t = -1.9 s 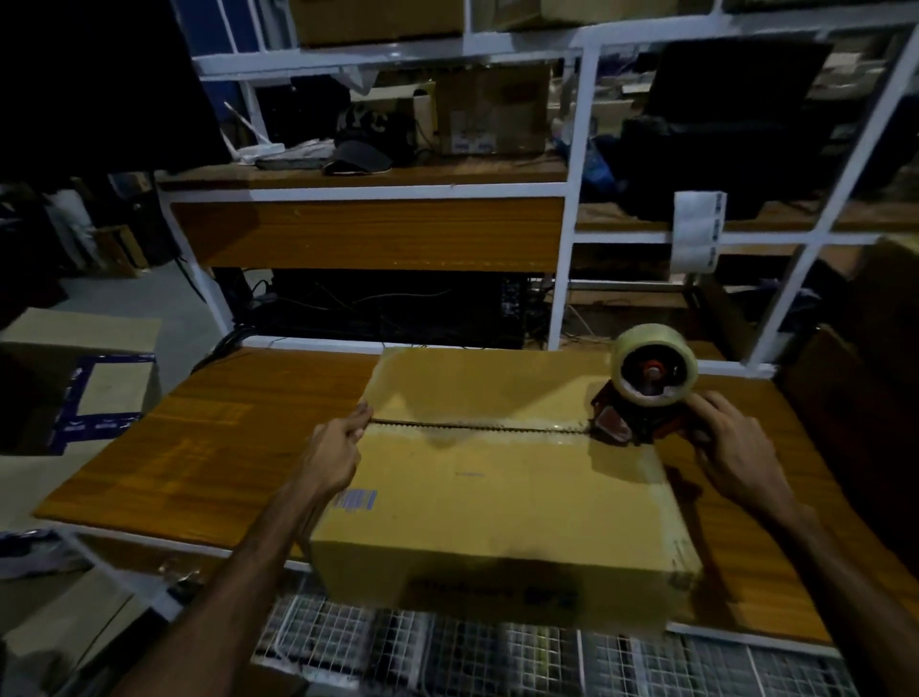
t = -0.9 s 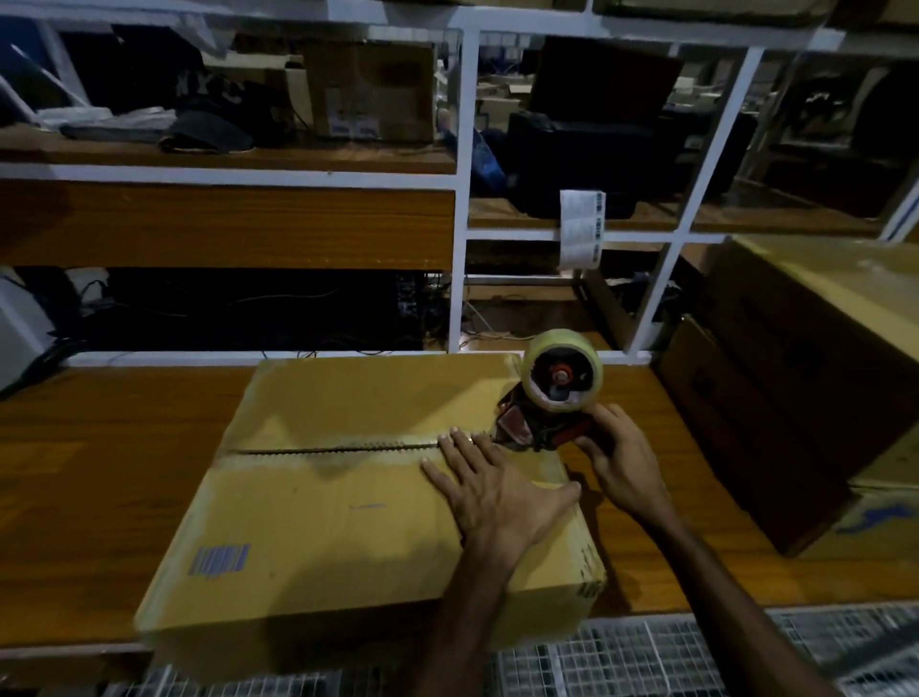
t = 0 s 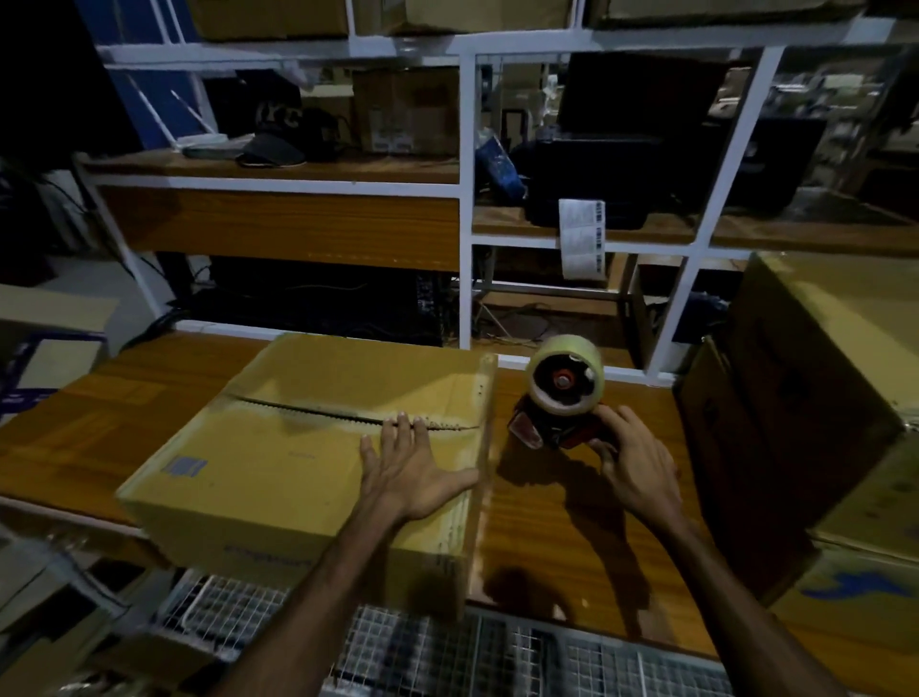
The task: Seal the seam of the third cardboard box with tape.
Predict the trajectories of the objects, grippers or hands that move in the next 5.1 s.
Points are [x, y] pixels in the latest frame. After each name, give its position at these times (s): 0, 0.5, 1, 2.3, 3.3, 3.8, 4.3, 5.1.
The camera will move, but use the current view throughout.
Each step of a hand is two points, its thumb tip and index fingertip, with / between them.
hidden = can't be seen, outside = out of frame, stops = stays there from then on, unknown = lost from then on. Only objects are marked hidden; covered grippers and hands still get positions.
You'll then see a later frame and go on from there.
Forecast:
red and black tape dispenser with clear tape roll: [560, 402] [541, 438] [515, 429] [568, 453] [576, 460] stops
left hand: [481, 469]/[415, 414] [476, 467]/[416, 411] [475, 469]/[417, 412] [471, 473]/[465, 412] [491, 497]/[467, 482] [304, 414]/[299, 391] [242, 385]/[221, 407] [231, 382]/[223, 415]
right hand: [594, 444]/[587, 410] [580, 469]/[565, 429] [543, 471]/[541, 429] [570, 483]/[577, 461] [527, 446]/[540, 428] [405, 437]/[445, 412] [276, 416]/[342, 400] [371, 417]/[428, 398]

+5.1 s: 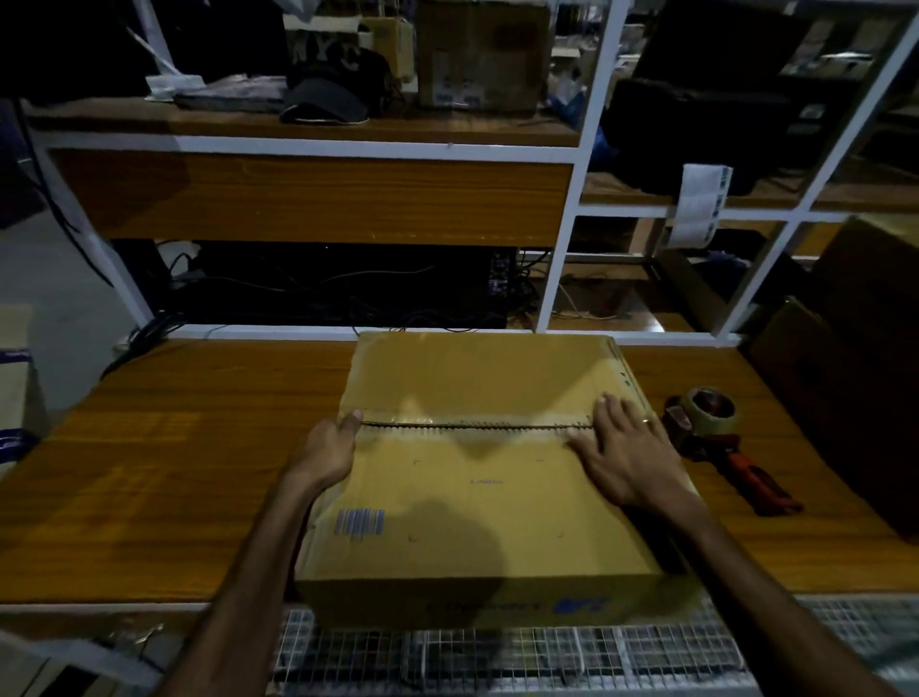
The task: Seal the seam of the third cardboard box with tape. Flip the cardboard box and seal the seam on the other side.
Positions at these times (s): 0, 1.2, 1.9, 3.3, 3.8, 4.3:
yellow-brown cardboard box: [491, 477] [493, 471] [496, 487] [522, 477] [511, 455] [514, 469]
red and black tape dispenser with clear tape roll: [714, 438] [714, 438] [714, 438] [702, 433] [674, 423] [692, 382]
left hand: [357, 405]/[339, 445] [614, 492]/[544, 445] [654, 643]/[622, 535] [710, 533]/[672, 478] [678, 467]/[659, 434] [679, 369]/[660, 419]
right hand: [569, 425]/[600, 393] [609, 385]/[618, 378] [640, 403]/[635, 394] [717, 476]/[715, 461] [696, 461]/[688, 444] [716, 423]/[719, 404]

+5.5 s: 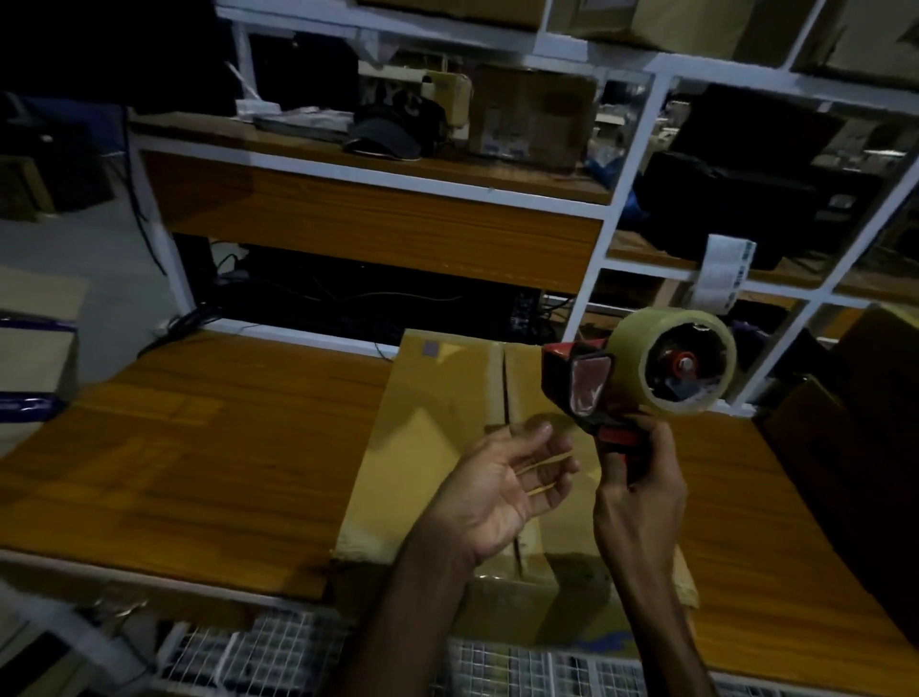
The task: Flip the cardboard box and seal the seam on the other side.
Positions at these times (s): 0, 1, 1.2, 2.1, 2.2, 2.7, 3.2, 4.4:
yellow-brown cardboard box: [495, 481] [495, 481] [495, 481] [495, 481] [495, 481] [495, 481] [522, 499] [502, 512]
red and black tape dispenser with clear tape roll: [635, 381] [523, 485] [499, 501] [469, 474] [478, 479] [482, 497] [482, 497] [543, 507]
left hand: [554, 436]/[554, 439] [375, 536]/[381, 549] [348, 546]/[358, 561] [315, 516]/[320, 533] [319, 524]/[323, 541] [330, 535]/[332, 559] [340, 603]/[328, 581] [328, 577]/[340, 546]
right hand: [610, 448]/[615, 421] [554, 551]/[558, 529] [547, 568]/[541, 541] [518, 537]/[509, 501] [521, 543]/[513, 508] [514, 567]/[511, 526] [513, 564]/[509, 518] [576, 566]/[579, 513]

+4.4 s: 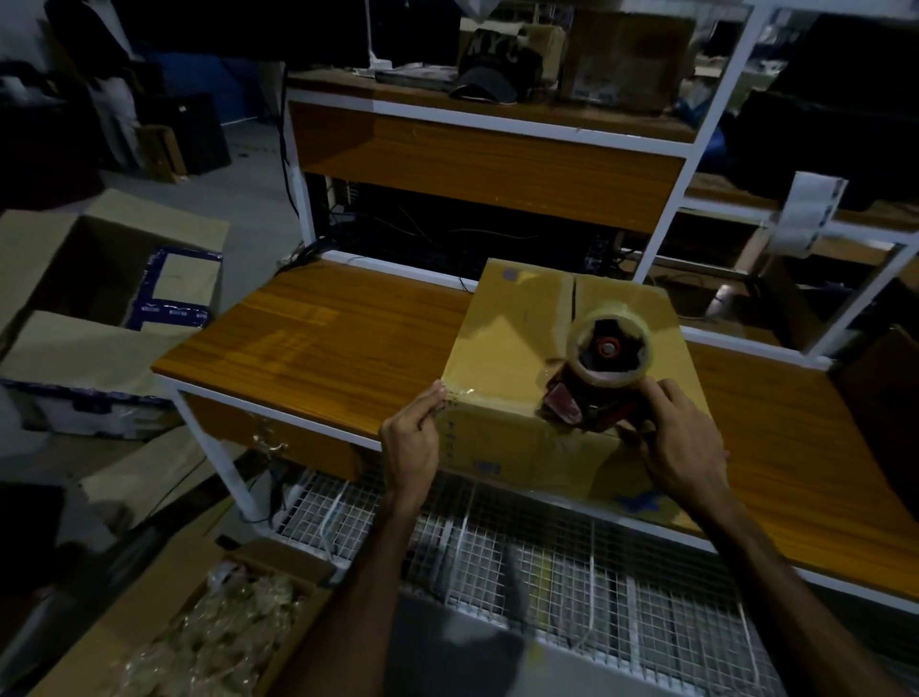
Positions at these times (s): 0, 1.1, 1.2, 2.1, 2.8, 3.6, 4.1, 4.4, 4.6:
yellow-brown cardboard box: [563, 391] [567, 386] [563, 384] [554, 380] [537, 371] stops
red and black tape dispenser with clear tape roll: [599, 374] [702, 401] [703, 399] [778, 449] [765, 461] [723, 469] [707, 455] [708, 450] [718, 441]
left hand: [429, 412]/[439, 390] [588, 446]/[590, 415] [578, 445]/[586, 415] [548, 423]/[555, 403] [514, 414]/[530, 389] [645, 457]/[654, 437] stops
right hand: [622, 424]/[628, 383] [715, 445]/[713, 419] [714, 446]/[714, 419] [787, 504]/[788, 479] [792, 516]/[791, 482] [774, 527]/[763, 473] [762, 511]/[749, 466] [751, 502]/[745, 461] [765, 493]/[752, 457]

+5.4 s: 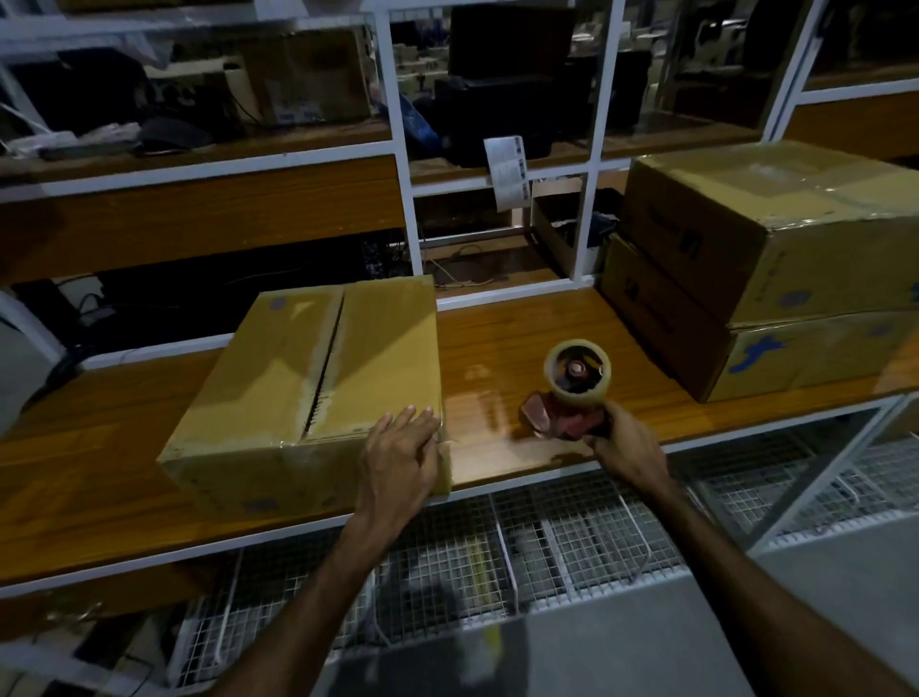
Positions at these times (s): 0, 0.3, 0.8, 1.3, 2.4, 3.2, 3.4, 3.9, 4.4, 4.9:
yellow-brown cardboard box: [322, 400] [323, 395] [332, 389] [325, 392] [322, 397] [324, 395] [318, 396] [312, 397] [303, 403] [279, 406]
red and black tape dispenser with clear tape roll: [572, 394] [536, 388] [523, 381] [521, 391] stops
left hand: [431, 440]/[434, 416] [431, 440]/[435, 413] [431, 446]/[433, 413] [426, 449]/[435, 410] [409, 465]/[432, 411] [394, 472]/[431, 410] [394, 465]/[425, 418] [384, 454]/[413, 427] [353, 453]/[377, 423] [133, 501]/[144, 454]
right hand: [584, 441]/[586, 410] [526, 422]/[533, 408] [520, 415]/[523, 399] [450, 438]/[444, 434] [440, 442]/[433, 436] [425, 440]/[444, 395] [433, 445]/[426, 409] [431, 456]/[431, 439] [414, 495]/[427, 509] [243, 460]/[243, 459]

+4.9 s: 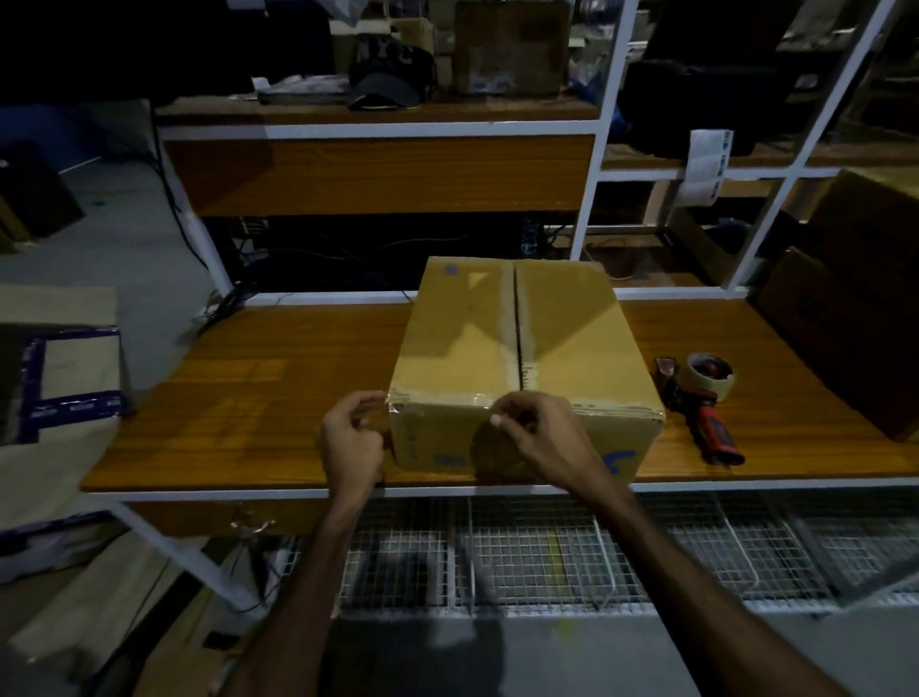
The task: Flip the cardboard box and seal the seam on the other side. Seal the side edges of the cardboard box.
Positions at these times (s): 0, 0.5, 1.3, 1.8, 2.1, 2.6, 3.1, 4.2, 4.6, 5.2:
yellow-brown cardboard box: [520, 371] [512, 368] [507, 367] [510, 370] [511, 371] [515, 372] [521, 372] [510, 355] [476, 367] [441, 365]
left hand: [366, 436]/[382, 394] [388, 419]/[394, 392] [402, 419]/[396, 411] [396, 409]/[399, 398] [396, 408]/[399, 398] [396, 406]/[401, 395] [392, 410]/[399, 392] [518, 471]/[492, 435] [390, 467]/[384, 428] [375, 417]/[351, 363]
right hand: [494, 416]/[490, 416] [463, 385]/[462, 386] [447, 408]/[468, 392] [423, 419]/[437, 395] [445, 408]/[455, 402] [605, 424]/[617, 417] [647, 427]/[646, 410] [520, 478]/[503, 458] [563, 366]/[559, 366] [564, 410]/[561, 440]

